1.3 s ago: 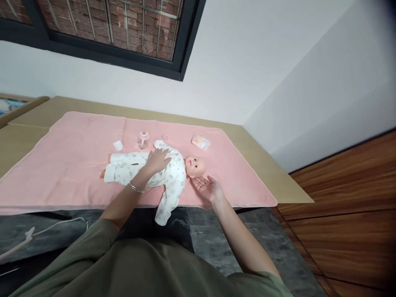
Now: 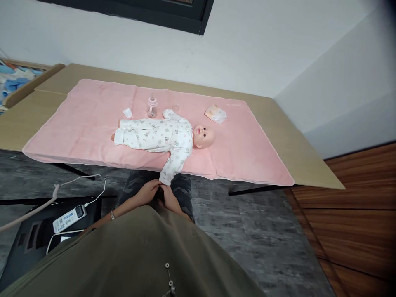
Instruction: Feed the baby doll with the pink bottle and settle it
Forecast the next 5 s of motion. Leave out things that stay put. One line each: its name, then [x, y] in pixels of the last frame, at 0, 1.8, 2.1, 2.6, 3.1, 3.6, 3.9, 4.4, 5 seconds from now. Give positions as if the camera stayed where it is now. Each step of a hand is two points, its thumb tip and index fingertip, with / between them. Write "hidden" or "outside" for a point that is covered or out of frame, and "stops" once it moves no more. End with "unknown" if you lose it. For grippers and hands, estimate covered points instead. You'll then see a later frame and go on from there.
left hand: [159, 185]/[165, 185] [165, 191]/[170, 176] [169, 190]/[173, 176] [171, 175]/[166, 175] [168, 178]/[165, 177] [169, 179]/[164, 178] [168, 180]/[164, 178] [166, 174]/[164, 167] [165, 168]/[168, 168]
right hand: [160, 201]/[158, 185] [163, 193]/[170, 180] unknown

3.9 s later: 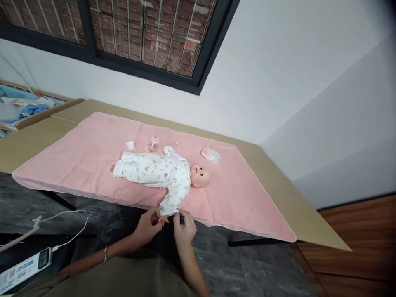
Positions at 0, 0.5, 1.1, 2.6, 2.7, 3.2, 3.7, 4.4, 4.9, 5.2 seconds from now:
left hand: [163, 223]/[159, 220] [162, 215]/[160, 206] [162, 207]/[164, 208] [163, 203]/[166, 205] [163, 202]/[165, 204] [166, 203]/[166, 204] [165, 200]/[163, 202] stops
right hand: [179, 213]/[177, 212] [175, 212]/[173, 207] [175, 217]/[171, 213] [168, 218]/[168, 218] [168, 218]/[168, 219] [171, 217]/[172, 219] [171, 216]/[173, 214] [174, 213]/[175, 217] [170, 217]/[171, 220] [178, 214]/[177, 216]

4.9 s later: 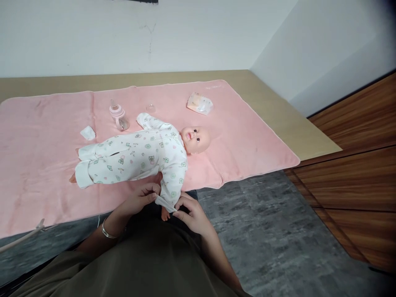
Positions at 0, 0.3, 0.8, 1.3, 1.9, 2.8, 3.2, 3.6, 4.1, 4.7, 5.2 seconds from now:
left hand: [157, 195]/[155, 199] [160, 194]/[156, 199] [161, 194]/[157, 200] [159, 192]/[156, 198] [163, 194]/[159, 202] [167, 187]/[162, 195] [168, 189]/[162, 196] [170, 200]/[165, 205] [171, 215]/[165, 214] [168, 224]/[162, 220] [164, 232]/[159, 233]
right hand: [173, 212]/[176, 212] [181, 204]/[181, 207] [186, 204]/[179, 202] [180, 204]/[180, 206] [172, 212]/[169, 219] [185, 194]/[177, 194] [186, 196]/[181, 200] [187, 204]/[182, 206] [185, 213]/[182, 216] [179, 220]/[177, 226] [175, 235]/[172, 237]

